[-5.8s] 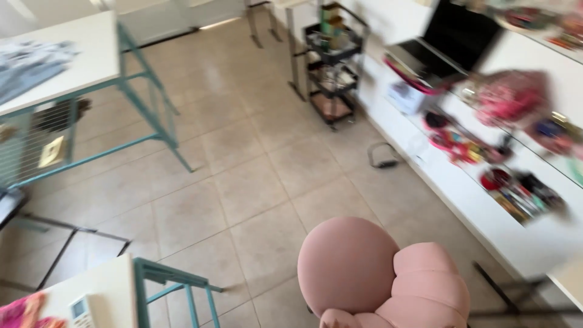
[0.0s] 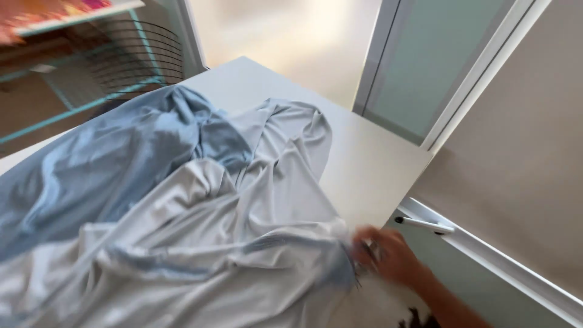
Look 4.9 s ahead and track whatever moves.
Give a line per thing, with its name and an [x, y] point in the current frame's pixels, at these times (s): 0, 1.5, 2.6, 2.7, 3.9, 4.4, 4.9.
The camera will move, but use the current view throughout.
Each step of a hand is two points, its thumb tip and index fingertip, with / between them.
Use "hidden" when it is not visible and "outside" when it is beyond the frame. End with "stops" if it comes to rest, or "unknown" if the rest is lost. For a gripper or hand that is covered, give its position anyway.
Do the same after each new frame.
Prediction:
light blue velvet garment with pale grey reverse: [187, 219] outside outside outside outside outside outside
small metal scissors: [369, 249] outside outside outside outside stops
left hand: outside/[98, 313] outside outside outside outside outside outside
right hand: [355, 256]/[358, 250] outside outside outside outside outside outside

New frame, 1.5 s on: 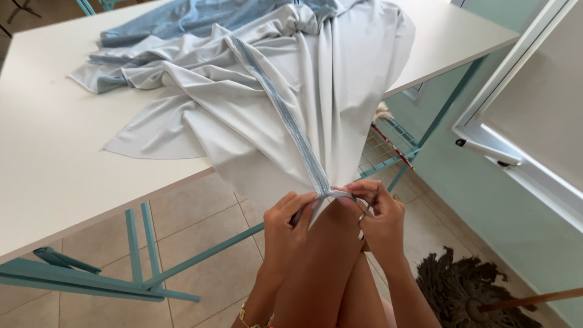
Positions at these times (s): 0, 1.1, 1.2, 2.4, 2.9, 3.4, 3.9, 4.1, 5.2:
light blue velvet garment with pale grey reverse: [269, 87] [265, 95] [267, 90] [267, 95] [270, 98] stops
small metal scissors: [364, 215] [324, 238] [324, 239] [326, 238] [328, 238] [328, 237] [329, 236] stops
right hand: [339, 198]/[348, 190] [308, 235]/[327, 244] [310, 235]/[326, 243] [311, 237]/[327, 242] [314, 235]/[326, 239] [313, 236]/[323, 236] [313, 234]/[323, 234] [313, 235]/[321, 232] [317, 232]/[327, 233]

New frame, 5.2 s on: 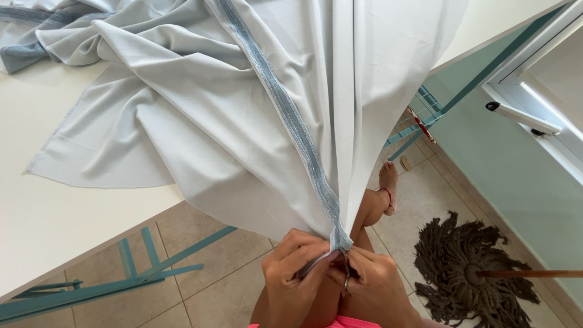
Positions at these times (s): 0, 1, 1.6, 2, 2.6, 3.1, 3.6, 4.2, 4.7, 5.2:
small metal scissors: [347, 272] [385, 248] [352, 287] [347, 267] [348, 267] [346, 268] [350, 269] [352, 268] [354, 269] [389, 243]
right hand: [328, 264]/[340, 266] [346, 242]/[350, 240] [321, 289]/[338, 281] [332, 263]/[344, 272] [334, 260]/[348, 275] [329, 265]/[345, 274] [332, 265]/[347, 268] [333, 265]/[343, 263] [331, 272]/[337, 259] [351, 235]/[355, 234]

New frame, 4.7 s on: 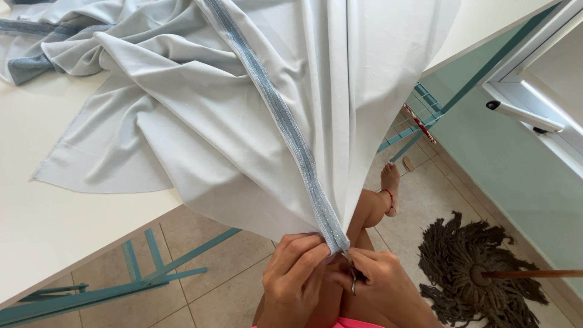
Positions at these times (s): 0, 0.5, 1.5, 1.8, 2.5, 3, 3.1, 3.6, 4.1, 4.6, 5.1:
small metal scissors: [352, 270] [384, 244] [347, 265] [348, 265] [353, 273] [351, 272] [351, 272] [370, 254] [377, 246] [350, 287] [349, 271]
left hand: [327, 250]/[331, 251] [320, 245]/[324, 244] [332, 243]/[335, 239] [330, 241]/[334, 236] [330, 243]/[334, 242] [327, 244]/[332, 243] [325, 244]/[332, 243] [327, 242]/[330, 239] [333, 237]/[328, 234] [334, 238]/[334, 240] [330, 238]/[332, 237]
right hand: [329, 274]/[335, 261] [346, 237]/[351, 235] [325, 267]/[331, 250] [326, 266]/[334, 254] [329, 264]/[341, 264] [326, 268]/[335, 261] [327, 266]/[333, 260] [337, 247]/[345, 231] [343, 234]/[345, 232] [322, 293]/[337, 273] [319, 275]/[334, 260]

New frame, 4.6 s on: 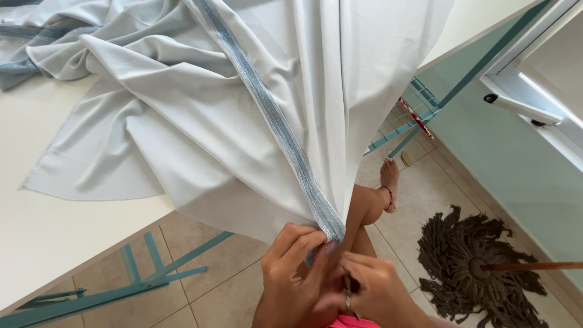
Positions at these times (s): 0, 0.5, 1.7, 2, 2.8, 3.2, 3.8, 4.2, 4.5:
small metal scissors: [347, 288] [346, 271] [355, 276] [355, 276] [354, 272] [353, 270] [359, 226] [371, 231] [376, 235]
left hand: [329, 240]/[329, 241] [326, 239]/[327, 238] [334, 246]/[329, 248] [336, 248]/[331, 246] [335, 246]/[334, 244] [332, 246]/[332, 243] [319, 240]/[321, 236] [326, 237]/[321, 233] [333, 229]/[330, 227]
right hand: [318, 294]/[334, 274] [316, 276]/[331, 260] [326, 299]/[344, 290] [324, 295]/[340, 293] [325, 287]/[339, 293] [325, 283]/[338, 291] [328, 227]/[334, 224] [336, 225]/[339, 225] [344, 226]/[347, 222]

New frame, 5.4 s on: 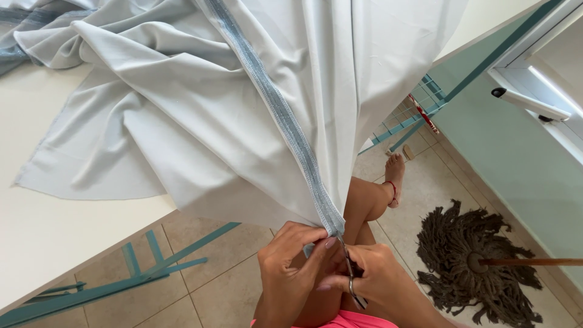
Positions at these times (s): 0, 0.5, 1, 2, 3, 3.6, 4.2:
small metal scissors: [350, 272] [348, 271] [356, 270] [357, 268] [362, 225] [389, 240] [401, 250]
left hand: [332, 238]/[330, 237] [331, 240]/[330, 237] [333, 241]/[332, 240] [335, 242]/[334, 238] [318, 237]/[322, 237] [347, 229]/[341, 222] [359, 231]/[359, 226]
right hand: [318, 286]/[347, 277] [317, 280]/[347, 274] [323, 285]/[344, 285] [324, 280]/[339, 283] [332, 224]/[336, 219] [355, 225]/[356, 225] [370, 234]/[369, 231]

